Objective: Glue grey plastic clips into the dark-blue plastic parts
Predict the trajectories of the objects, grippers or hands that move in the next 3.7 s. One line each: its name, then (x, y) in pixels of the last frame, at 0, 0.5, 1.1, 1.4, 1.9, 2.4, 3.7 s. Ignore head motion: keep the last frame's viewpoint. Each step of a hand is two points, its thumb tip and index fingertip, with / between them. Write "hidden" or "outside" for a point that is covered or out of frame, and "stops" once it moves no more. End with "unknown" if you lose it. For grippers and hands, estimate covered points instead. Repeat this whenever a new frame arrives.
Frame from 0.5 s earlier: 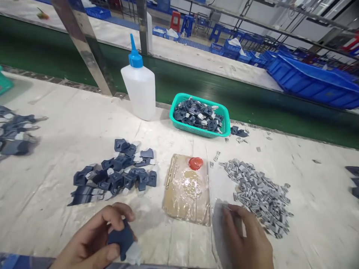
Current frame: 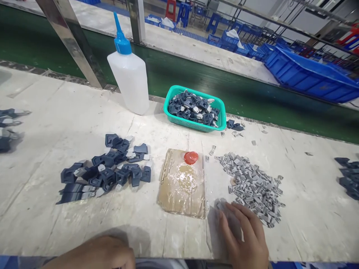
dark-blue plastic part with white tip: hidden hidden (124, 229) (129, 228) (134, 227) (139, 221) (135, 234)
small grey plastic clip: (220, 205) (219, 205) (188, 174) (187, 175) (184, 176) (185, 178) hidden
right hand: (221, 215)/(228, 207) (220, 211)/(223, 207) (190, 175)/(191, 174) (189, 176)/(190, 174) (186, 179)/(187, 176) (191, 181)/(192, 180) unknown

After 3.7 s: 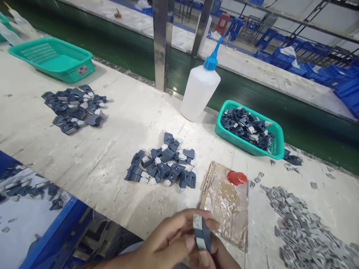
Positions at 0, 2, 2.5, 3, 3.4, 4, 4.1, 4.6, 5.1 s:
dark-blue plastic part with white tip: hidden (185, 223) (189, 220) (193, 217) (191, 215) (179, 212) (178, 212) (180, 215) (192, 220)
small grey plastic clip: hidden hidden hidden (267, 233) (266, 232) (232, 193) (232, 193) (252, 202) (212, 225)
left hand: (198, 240)/(209, 217) (188, 224)/(179, 191) unknown

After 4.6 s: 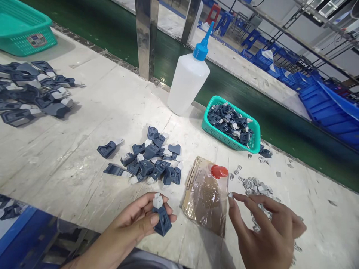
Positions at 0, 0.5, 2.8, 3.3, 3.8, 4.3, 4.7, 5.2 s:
dark-blue plastic part with white tip: (161, 217) (174, 218) hidden hidden hidden hidden hidden hidden
dark-blue plastic part with white tip: (167, 176) (167, 176) (167, 176) hidden hidden hidden (178, 211) (169, 216)
small grey plastic clip: (231, 195) (194, 221) hidden hidden hidden hidden hidden hidden
small grey plastic clip: hidden hidden hidden (242, 213) (246, 219) (248, 219) (251, 219) (212, 187)
left hand: (162, 211)/(165, 200) (176, 217)/(176, 210) (128, 156)/(146, 157) (163, 176)/(182, 190) (172, 177)/(174, 183) unknown
right hand: (228, 196)/(232, 194) (199, 222)/(202, 220) (244, 226)/(242, 221) (250, 223)/(248, 218) (254, 223)/(249, 219) (251, 224)/(251, 220) (255, 229)/(253, 222) (215, 189)/(215, 189)

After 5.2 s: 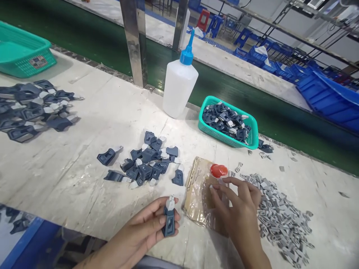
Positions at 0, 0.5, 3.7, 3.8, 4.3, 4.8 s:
dark-blue plastic part with white tip: (178, 177) (178, 177) (178, 177) (178, 177) (181, 183) (159, 190)
small grey plastic clip: (211, 187) (221, 188) hidden hidden hidden hidden
left hand: (168, 214)/(173, 202) (169, 213)/(174, 201) (186, 192)/(191, 183) (193, 190)/(195, 181) (188, 189)/(192, 170) (163, 190)/(168, 181)
right hand: (215, 189)/(215, 189) (222, 192)/(225, 190) (248, 229)/(246, 222) (245, 228)/(244, 221) (260, 239)/(263, 229) (254, 231)/(254, 229)

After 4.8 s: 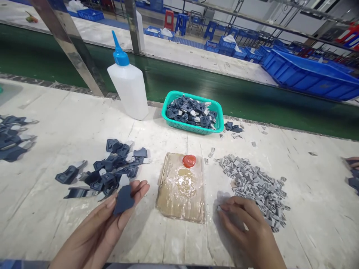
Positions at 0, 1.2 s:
dark-blue plastic part with white tip: (123, 197) (138, 220)
small grey plastic clip: (219, 208) (188, 183)
left hand: (119, 196)/(128, 186) (136, 216)/(143, 210)
right hand: (225, 211)/(225, 210) (189, 185)/(189, 183)

